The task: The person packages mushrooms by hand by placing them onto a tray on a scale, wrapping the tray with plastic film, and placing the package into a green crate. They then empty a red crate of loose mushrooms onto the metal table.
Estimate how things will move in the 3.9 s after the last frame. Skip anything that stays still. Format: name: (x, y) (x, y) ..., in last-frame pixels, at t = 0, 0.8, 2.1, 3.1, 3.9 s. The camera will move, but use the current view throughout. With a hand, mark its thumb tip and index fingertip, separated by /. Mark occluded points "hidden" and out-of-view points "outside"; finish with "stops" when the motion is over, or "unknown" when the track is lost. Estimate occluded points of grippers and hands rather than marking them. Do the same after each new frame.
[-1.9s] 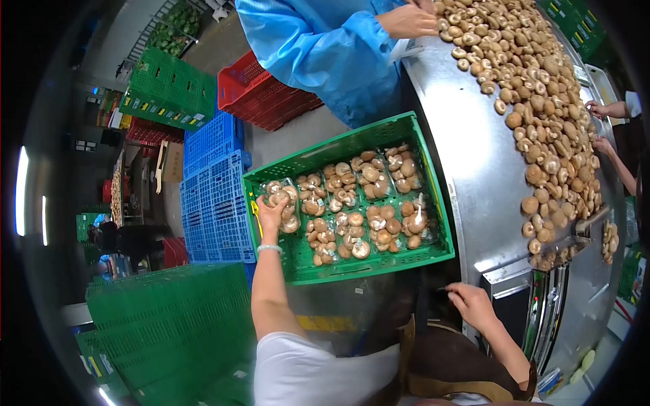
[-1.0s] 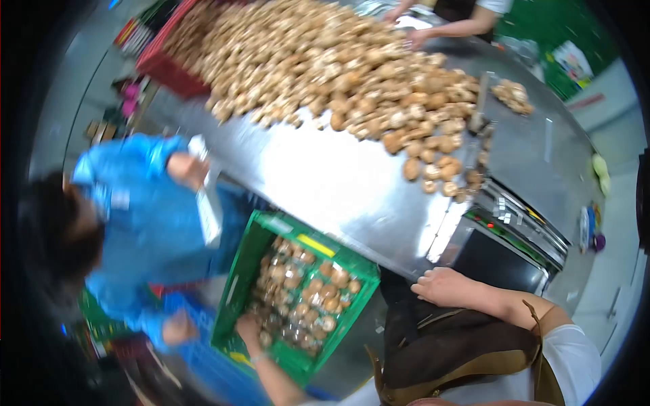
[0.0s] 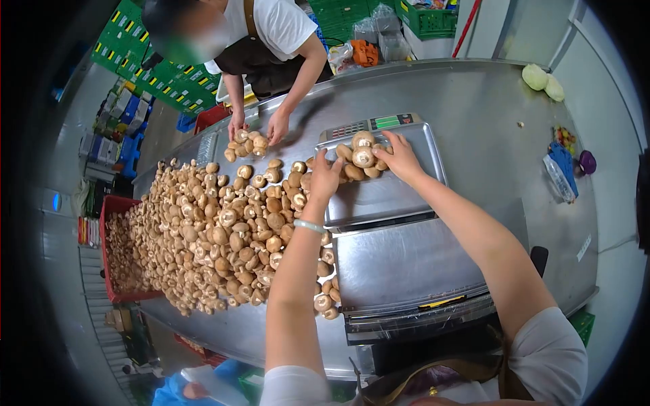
clear tray of mushrooms: (363, 157) (441, 278) (446, 276) (459, 365) (457, 377)
clear plastic wrapping film: (421, 320) (421, 320) (428, 259) (456, 335) (438, 315)
left hand: (339, 158)/(324, 151) (443, 297)/(435, 261) (392, 241)/(391, 244) (412, 349)/(415, 356) (405, 361)/(403, 361)
right hand: (374, 152)/(384, 132) (444, 287)/(444, 256) (488, 224)/(484, 223) (488, 332)/(487, 333) (512, 360)/(515, 358)

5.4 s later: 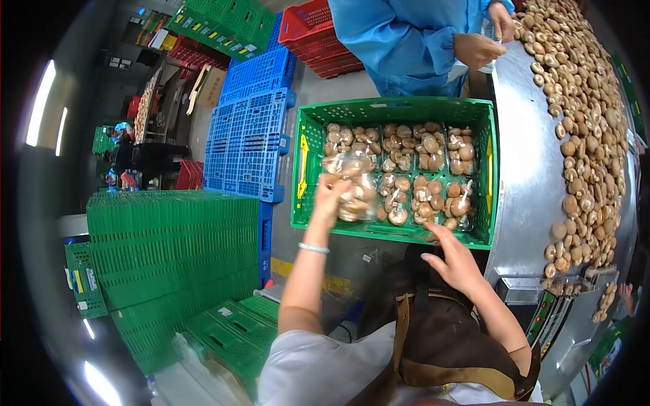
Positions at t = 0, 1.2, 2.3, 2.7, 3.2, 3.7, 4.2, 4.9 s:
clear tray of mushrooms: (351, 188) (335, 197) hidden hidden hidden hidden hidden hidden
clear tray of mushrooms: (605, 301) (605, 301) (605, 305) (602, 328) (559, 365) (558, 370) (558, 370) (546, 372)
clear plastic wrapping film: (528, 350) (528, 350) (528, 350) (528, 350) (528, 350) (528, 353) (560, 387) (542, 360)
left hand: (350, 183)/(339, 171) (341, 185)/(325, 175) (610, 297)/(619, 276) (596, 329)/(615, 308) (551, 364)/(576, 346) (555, 328)/(559, 322) unknown
right hand: (424, 258)/(429, 223) (463, 273)/(462, 263) (600, 341)/(595, 339) (596, 343)/(597, 344) (550, 375)/(550, 374) (515, 394)/(510, 398) outside (546, 384)/(540, 383)

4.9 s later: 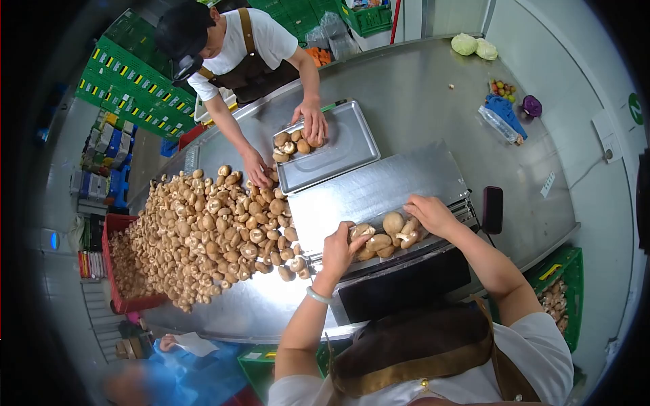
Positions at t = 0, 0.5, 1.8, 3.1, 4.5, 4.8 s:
clear tray of mushrooms: (386, 236) (403, 290) (427, 378) (280, 371) hidden hidden
clear tray of mushrooms: (297, 143) (297, 143) (297, 143) (297, 143) (367, 204) (369, 207)
clear plastic wrapping film: (386, 233) (393, 253) (386, 251) stops
left hand: (367, 236)/(352, 228) (381, 286)/(369, 286) (429, 380)/(448, 356) (256, 368)/(253, 377) (357, 217)/(335, 199) (324, 234)/(306, 224)
right hand: (405, 207)/(413, 208) (422, 264)/(430, 264) (442, 340)/(438, 338) (334, 339)/(331, 334) (387, 208)/(387, 175) (419, 214)/(426, 188)

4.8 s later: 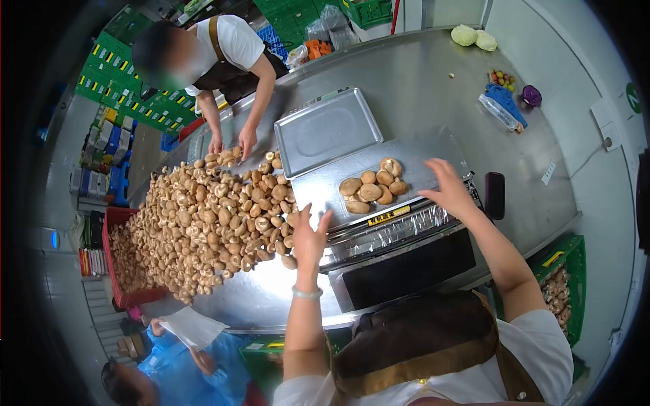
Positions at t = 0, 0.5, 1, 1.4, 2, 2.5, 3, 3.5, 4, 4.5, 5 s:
clear tray of mushrooms: (373, 187) (373, 187) (373, 193) (386, 224) (407, 282) (412, 277) (423, 294) (441, 310) (397, 357) (283, 374) (319, 351)
clear plastic wrapping film: (391, 234) (392, 223) (369, 199) (383, 220) (401, 246) (390, 233) stops
left hand: (328, 214)/(310, 205) (322, 238)/(321, 243) (345, 182)/(344, 182) (346, 212)/(347, 222) (359, 262)/(366, 275) (379, 264)/(373, 271) (368, 284)/(362, 287) (430, 288)/(429, 273) (404, 343)/(415, 336) (278, 381)/(279, 373) (309, 349)/(307, 356)
right hand: (423, 193)/(429, 168) (457, 192)/(458, 200) (387, 162)/(392, 163) (409, 195)/(416, 199) (433, 262)/(432, 258) (435, 249)/(436, 256) (475, 274)/(480, 270) (432, 303)/(431, 302) (419, 356)/(406, 337) (299, 382)/(281, 373) (348, 355)/(342, 348)

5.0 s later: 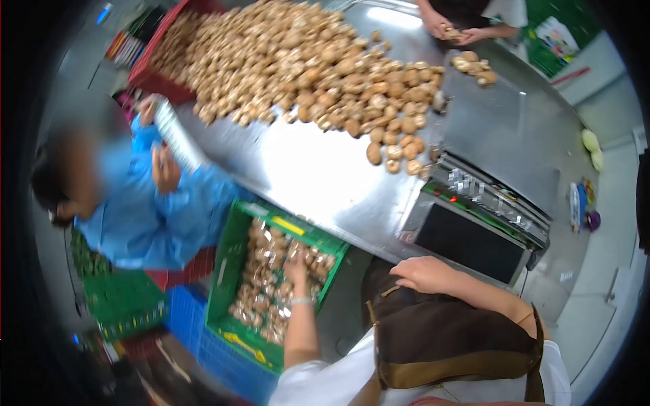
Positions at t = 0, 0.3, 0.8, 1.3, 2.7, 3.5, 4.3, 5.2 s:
clear tray of mushrooms: (473, 68) (473, 68) (473, 68) (482, 78) (520, 159) (524, 161) (524, 161) (533, 226)
clear plastic wrapping film: (490, 200) (490, 200) (490, 200) (490, 200) (490, 200) (490, 200) (529, 149) (519, 208)
left hand: (300, 252)/(287, 259) (326, 171)/(317, 162) (453, 62)/(446, 58) (473, 67)/(469, 63) (512, 173)/(523, 146) (496, 140)/(491, 118) (514, 97)/(514, 100) (512, 187)/(502, 198)
right hand: (399, 285)/(396, 274) (476, 218)/(472, 209) (511, 104)/(513, 100) (492, 85)/(501, 77) (525, 162)/(527, 148) (549, 188)/(555, 178) (573, 161)/(569, 158) (551, 210)/(543, 221)

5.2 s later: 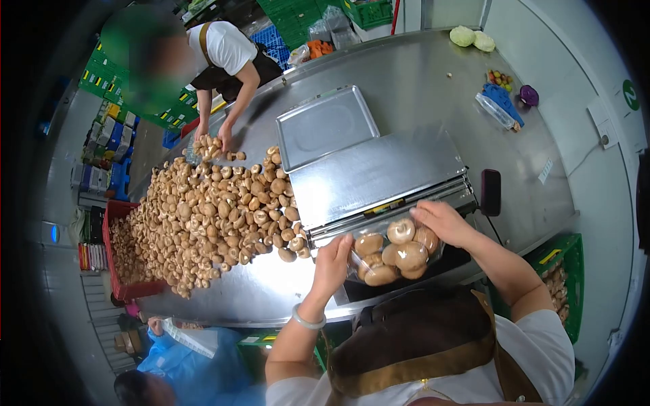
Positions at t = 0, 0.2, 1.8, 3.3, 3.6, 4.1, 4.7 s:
clear tray of mushrooms: (393, 251) (400, 270) (384, 351) hidden hidden hidden hidden
clear tray of mushrooms: (207, 148) (207, 148) (207, 148) (207, 148) (207, 148) (218, 107) (342, 150)
left hand: (348, 235)/(354, 247) (366, 253)/(364, 263) (378, 347)/(396, 334) (252, 264)/(245, 259) (289, 148)/(267, 135) (311, 138)/(287, 115) (371, 201)/(342, 167)
right hand: (412, 210)/(419, 220) (417, 240)/(424, 244) (413, 318)/(406, 312) (333, 264)/(328, 256) (329, 137)/(331, 116) (321, 126)/(319, 99) (390, 193)/(394, 158)

